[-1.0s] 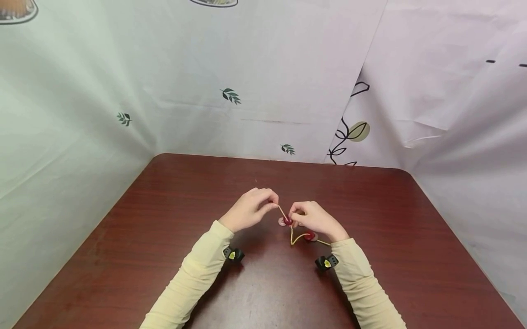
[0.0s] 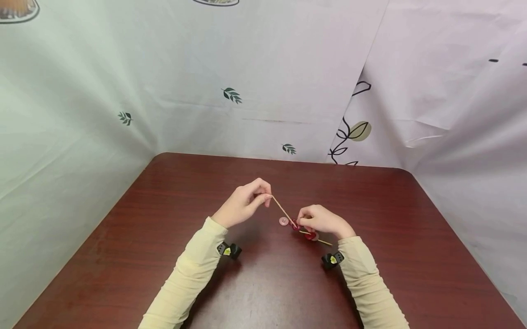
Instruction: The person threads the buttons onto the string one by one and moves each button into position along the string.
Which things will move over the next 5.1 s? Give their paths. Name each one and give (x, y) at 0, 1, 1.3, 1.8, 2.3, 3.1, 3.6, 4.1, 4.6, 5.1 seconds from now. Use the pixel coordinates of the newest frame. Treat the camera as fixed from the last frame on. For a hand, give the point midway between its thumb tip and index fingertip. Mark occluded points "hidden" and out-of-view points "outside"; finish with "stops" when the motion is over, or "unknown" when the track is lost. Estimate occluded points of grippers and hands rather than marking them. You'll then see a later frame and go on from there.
yellow string: (293, 223) (294, 219) (294, 220) (293, 225) (288, 229) (303, 227) stops
dark red button: (296, 227) (307, 234) stops
pink button: (283, 221) (283, 221) (283, 221) (283, 221) (283, 221) (283, 221) (283, 221) (284, 221) (276, 228) (272, 230)
left hand: (267, 199) (261, 193) (261, 193) (264, 196) (268, 200) (275, 208) (282, 225) (284, 237) (274, 235) (272, 236)
right hand: (298, 227) (311, 233) (311, 234) (295, 214) (274, 204) (282, 206) (285, 206) (287, 207) stops

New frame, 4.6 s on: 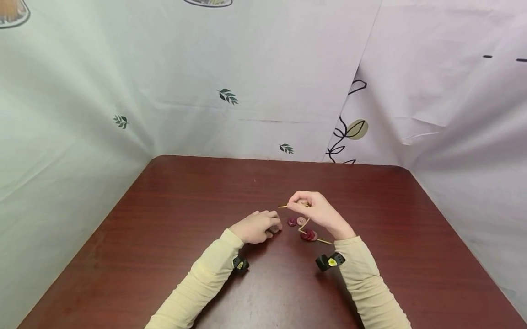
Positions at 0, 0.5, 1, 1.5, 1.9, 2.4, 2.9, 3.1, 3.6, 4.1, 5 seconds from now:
pink button: (275, 228) (271, 231) (269, 231) (269, 227) (269, 216) (270, 209) (273, 207) stops
left hand: (273, 236) (271, 236) (268, 239) (270, 236) (271, 222) (271, 213) stops

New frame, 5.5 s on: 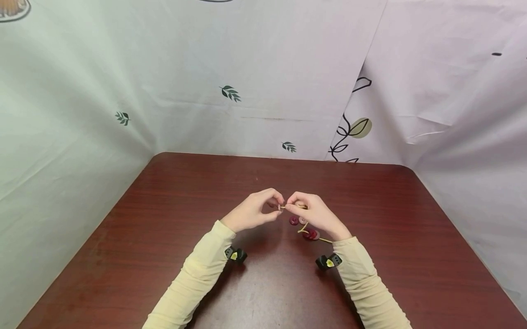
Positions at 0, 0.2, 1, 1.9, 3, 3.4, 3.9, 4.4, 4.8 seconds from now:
yellow string: (304, 226) (304, 226) (300, 228) (300, 232) (299, 226) (297, 218) stops
pink button: (279, 207) (280, 208) (281, 208) (284, 208) (290, 208) (292, 213) (295, 219) (301, 227) (304, 229)
left hand: (277, 211) (278, 211) (279, 210) (278, 208) (273, 199) (268, 194) (263, 191) (259, 190) (258, 189)
right hand: (282, 210) (281, 210) (277, 212) (280, 209) (287, 211) (291, 215) (295, 221) (304, 228) (306, 230)

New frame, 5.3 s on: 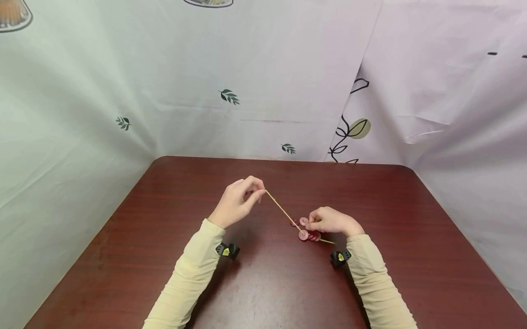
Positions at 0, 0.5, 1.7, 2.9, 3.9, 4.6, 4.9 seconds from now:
yellow string: (294, 222) (291, 227) (304, 226) (311, 225) stops
dark red button: (293, 222) (293, 222) (293, 222) (287, 229) (283, 233) (282, 232) (282, 226)
left hand: (259, 192) (264, 195) (281, 206) (284, 240) (279, 245) (280, 239) (282, 232)
right hand: (309, 231) (289, 207) (284, 207) (291, 207) stops

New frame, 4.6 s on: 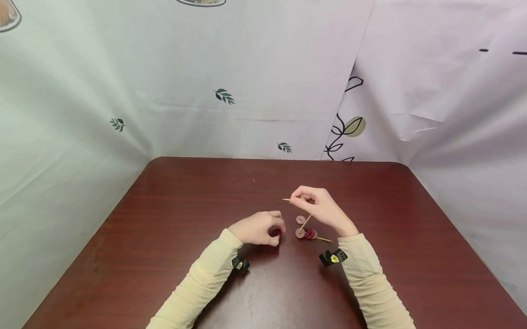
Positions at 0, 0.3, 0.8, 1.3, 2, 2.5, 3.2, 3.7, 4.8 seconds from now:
dark red button: (278, 231) (279, 225) (275, 214) (275, 208) (275, 208) (276, 207) (278, 208) stops
left hand: (277, 238) (278, 230) (275, 221) (271, 214) (271, 212) (272, 213) (275, 212) stops
right hand: (288, 204) (288, 204) (288, 204) (286, 209) (280, 213) stops

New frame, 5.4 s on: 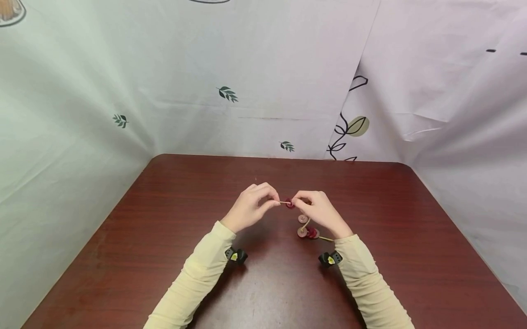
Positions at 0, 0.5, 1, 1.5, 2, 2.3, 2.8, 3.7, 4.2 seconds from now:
yellow string: (307, 222) (304, 220) (298, 218) (293, 217) (293, 220) (293, 221) (291, 225) (305, 221) (310, 224)
dark red button: (290, 204) (292, 209) (295, 217) (298, 225) (300, 231) stops
left hand: (275, 205) (273, 202) (272, 199) (269, 194) (269, 196) (271, 197) (273, 198) (288, 209) (295, 216)
right hand: (290, 204) (292, 211) (297, 219) (300, 225) (299, 229) (295, 216) (277, 198) (286, 211) (294, 217)

